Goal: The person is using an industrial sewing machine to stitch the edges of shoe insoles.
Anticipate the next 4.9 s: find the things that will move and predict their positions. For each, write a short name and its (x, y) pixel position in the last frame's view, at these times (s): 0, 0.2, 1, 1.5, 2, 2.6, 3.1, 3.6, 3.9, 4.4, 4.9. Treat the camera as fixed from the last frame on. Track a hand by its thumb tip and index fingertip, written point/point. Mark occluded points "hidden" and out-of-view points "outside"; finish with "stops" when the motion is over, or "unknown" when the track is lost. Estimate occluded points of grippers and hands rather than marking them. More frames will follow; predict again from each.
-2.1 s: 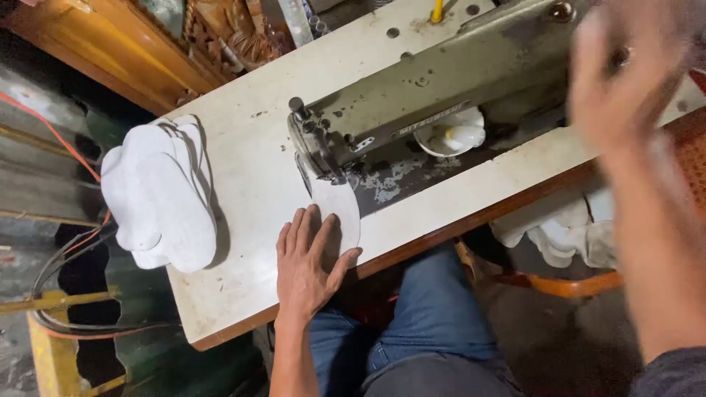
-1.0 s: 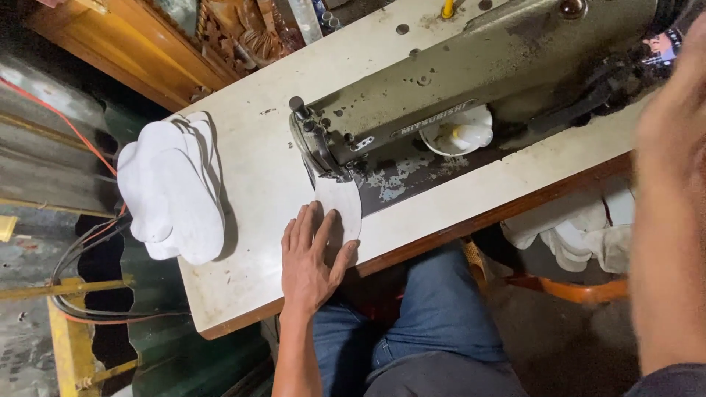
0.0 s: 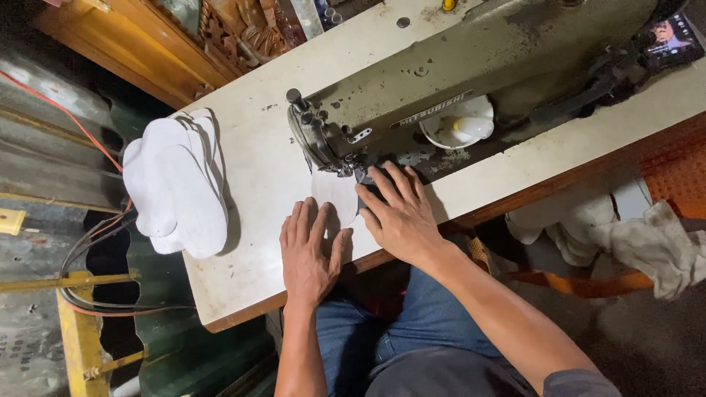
white fabric insole: (332, 187) (333, 184) (316, 178) (315, 173) (313, 170) (300, 160) (296, 173) (298, 185) (300, 191) (302, 201) (311, 209)
left hand: (348, 233)/(328, 206) (321, 212)/(316, 192) (324, 178)/(318, 162) (324, 180)/(319, 159) (326, 179)/(315, 157) (325, 185)/(311, 166) (324, 205)/(310, 181) (325, 221)/(311, 196) (336, 225)/(315, 201) (341, 230)/(313, 207) (351, 241)/(324, 218)

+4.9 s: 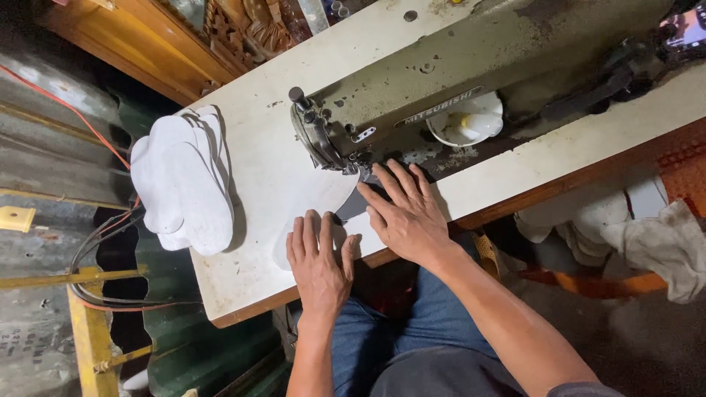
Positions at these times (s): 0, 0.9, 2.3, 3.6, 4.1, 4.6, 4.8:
white fabric insole: (314, 206) (343, 212) (343, 207) (339, 195) (337, 189) (337, 182) (335, 179)
left hand: (354, 238)/(327, 215) (386, 263)/(361, 234) (381, 261)/(366, 231) (377, 236)/(361, 210) (375, 230)/(358, 204) (368, 224)/(346, 196) (364, 221)/(342, 193)

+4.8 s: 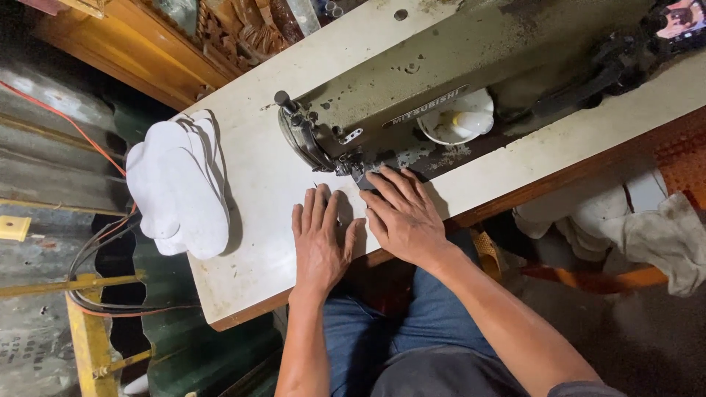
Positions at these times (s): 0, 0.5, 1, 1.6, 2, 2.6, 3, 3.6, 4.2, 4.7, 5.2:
white fabric insole: (330, 181) (326, 176) (319, 174) (320, 176) (312, 176) (300, 172) (292, 190) (321, 220) (339, 202) stops
left hand: (360, 222)/(338, 194) (354, 216)/(332, 184) (331, 190)/(328, 177) (329, 185)/(320, 176) (321, 186)/(313, 169) (322, 207)/(311, 187) (333, 222)/(315, 200) (376, 236)/(349, 215) (367, 263)/(346, 235) (359, 257)/(343, 228) (359, 255)/(344, 226)
right hand: (367, 210)/(361, 195) (365, 216)/(361, 200) (362, 217)/(359, 195) (366, 221)/(365, 201) (437, 264)/(431, 241) (526, 229)/(538, 197) (533, 230)/(536, 199) (531, 224)/(543, 226) (521, 221)/(546, 198) (534, 214)/(529, 209) (540, 220)/(554, 231)

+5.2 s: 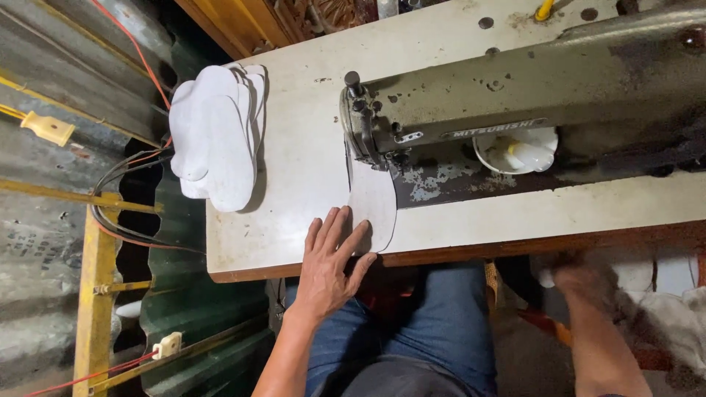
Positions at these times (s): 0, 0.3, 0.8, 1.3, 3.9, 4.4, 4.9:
white fabric insole: hidden hidden (469, 299) (378, 282) (375, 269) stops
left hand: (372, 255)/(366, 222) (371, 254)/(367, 224) (373, 253)/(366, 220) (350, 259)/(378, 232) (342, 243)/(363, 221) (342, 243)/(361, 220) (343, 245)/(355, 220)
right hand: (556, 271)/(567, 286) (584, 278)/(584, 274) (493, 279)/(499, 279) (400, 246)/(404, 235) unknown

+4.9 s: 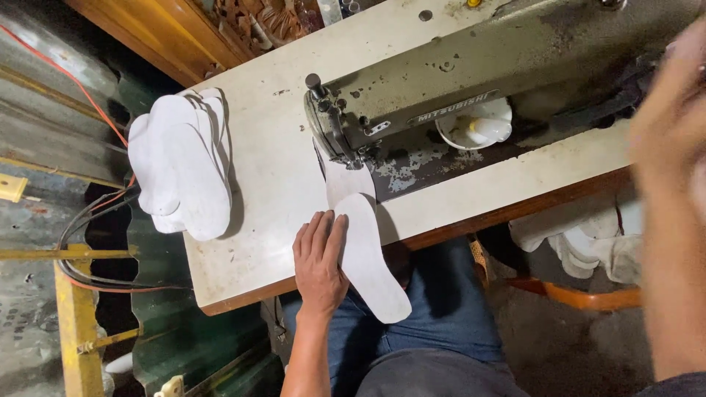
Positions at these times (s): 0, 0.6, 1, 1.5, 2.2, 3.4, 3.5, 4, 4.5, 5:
white fabric insole: (345, 176) (347, 176) (345, 175) (346, 174) (343, 169) (333, 137) (333, 135) (334, 127) (334, 115) (316, 108)
white fabric insole: (368, 259) (363, 271) (367, 266) (370, 282) (369, 268) (371, 243) (371, 243) (368, 238) (363, 227) (362, 226)
left hand: (333, 246)/(341, 218) (328, 246)/(339, 220) (336, 245)/(346, 220) (369, 276)/(361, 234) (353, 244)/(359, 218) (341, 214)/(345, 189) (343, 212)/(345, 187) (339, 203)/(339, 179) (332, 189)/(334, 168) (324, 173)/(317, 163)

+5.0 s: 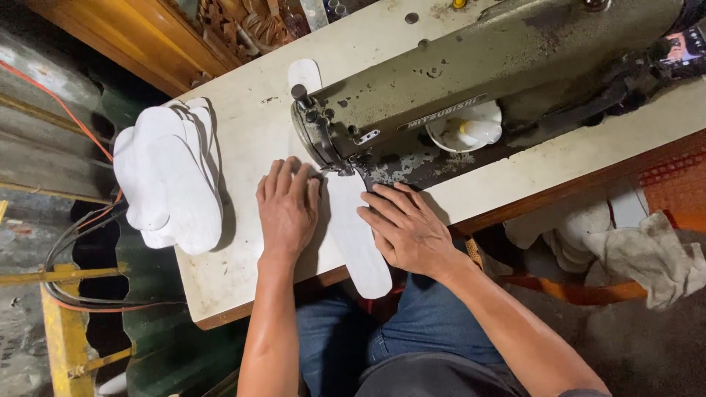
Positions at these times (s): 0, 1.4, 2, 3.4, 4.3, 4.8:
white fabric insole: (306, 116) (159, 182) stops
white fabric insole: (356, 234) (347, 222) (345, 216) (344, 205) (340, 191) (340, 187)
left hand: (316, 181)/(309, 170) (232, 223)/(214, 212) (342, 231)/(330, 205) (348, 236)/(332, 206) (342, 219)/(327, 184) (344, 212)/(325, 179)
right hand: (377, 225)/(357, 211) (366, 225)/(358, 206) (365, 225)/(361, 204) (368, 216)/(359, 198) (369, 212)/(361, 198) (371, 209)/(363, 194)

